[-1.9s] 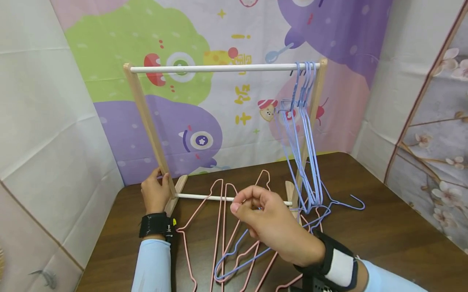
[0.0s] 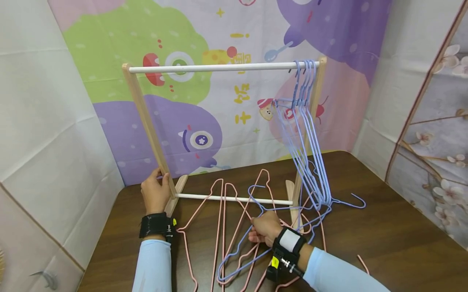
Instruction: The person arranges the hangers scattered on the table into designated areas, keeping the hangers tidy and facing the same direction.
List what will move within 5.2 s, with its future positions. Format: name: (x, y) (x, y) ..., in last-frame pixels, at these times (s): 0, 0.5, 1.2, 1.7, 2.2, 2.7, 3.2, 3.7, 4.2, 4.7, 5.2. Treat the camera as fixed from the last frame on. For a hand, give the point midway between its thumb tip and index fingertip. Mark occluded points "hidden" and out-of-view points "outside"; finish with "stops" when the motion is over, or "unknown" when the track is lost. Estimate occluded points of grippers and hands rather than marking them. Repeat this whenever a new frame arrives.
blue wire hanger: (260, 230) (254, 227) (236, 223) (219, 219) (222, 218) (229, 190) (251, 143) (272, 133) (281, 137) (282, 141) (287, 138)
right hand: (248, 218) (244, 214) (224, 205) (213, 207) (212, 203) (220, 170) (240, 123) (262, 116) (271, 125) (275, 131) (312, 114)

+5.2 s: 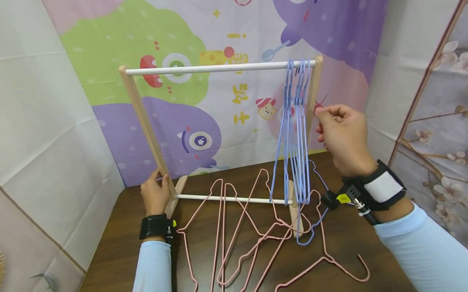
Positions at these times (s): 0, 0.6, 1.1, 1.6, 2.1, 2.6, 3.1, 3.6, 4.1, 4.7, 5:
blue wire hanger: (322, 209) (322, 209) (322, 209) (321, 208) (321, 206) (321, 202) (310, 196) (298, 202) (285, 208) (264, 217) (251, 217)
right hand: (308, 114) (320, 155) (319, 190) (320, 202) unknown

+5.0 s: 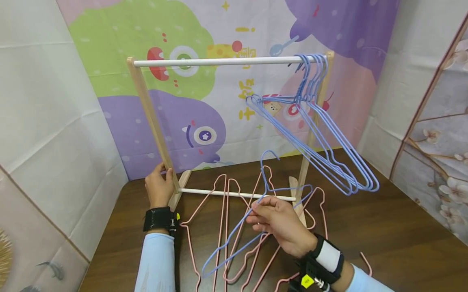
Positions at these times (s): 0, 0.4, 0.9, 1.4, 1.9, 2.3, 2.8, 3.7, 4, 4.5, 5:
blue wire hanger: (257, 213) (249, 213) (243, 199) (257, 163) (282, 131) (292, 127) (294, 124) (291, 126) (291, 130) stops
right hand: (250, 204) (239, 205) (236, 194) (250, 155) (272, 125) (282, 119) (285, 117) (285, 123) (283, 126) (262, 166) (253, 199)

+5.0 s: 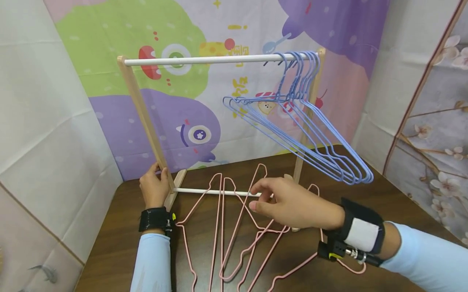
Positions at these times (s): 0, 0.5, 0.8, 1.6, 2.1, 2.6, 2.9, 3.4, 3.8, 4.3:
pink wire hanger: (255, 221) (255, 221) (256, 220) (257, 220) (255, 221) (250, 221) (244, 218) (242, 219) (230, 219) (223, 200)
right hand: (248, 198) (262, 212) (265, 217) (263, 216) (261, 213) (250, 211) (242, 208) (235, 206) (224, 205) (216, 186)

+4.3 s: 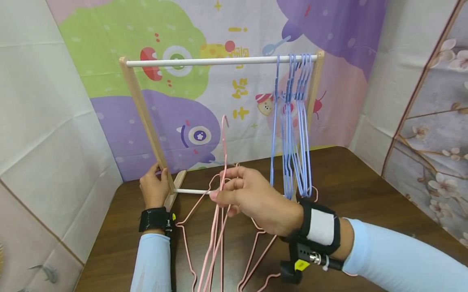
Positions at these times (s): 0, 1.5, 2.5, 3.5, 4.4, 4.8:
pink wire hanger: (221, 199) (253, 127) (260, 135) (274, 132) stops
pink wire hanger: (272, 253) (272, 253) (272, 253) (272, 253) (298, 246) (286, 243)
right hand: (215, 185) (251, 111) (256, 138) (267, 227) (303, 256) (289, 254)

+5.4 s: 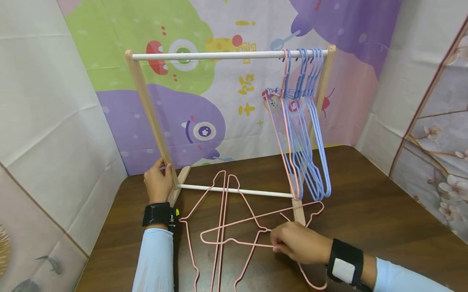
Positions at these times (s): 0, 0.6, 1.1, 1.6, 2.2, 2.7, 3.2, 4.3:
pink wire hanger: (269, 232) (260, 231) (258, 230) (258, 229) (265, 223) (272, 217) (273, 216) (273, 204)
right hand: (271, 244) (256, 244) (247, 236) (250, 245) (255, 231) (263, 222) (269, 220) (268, 195)

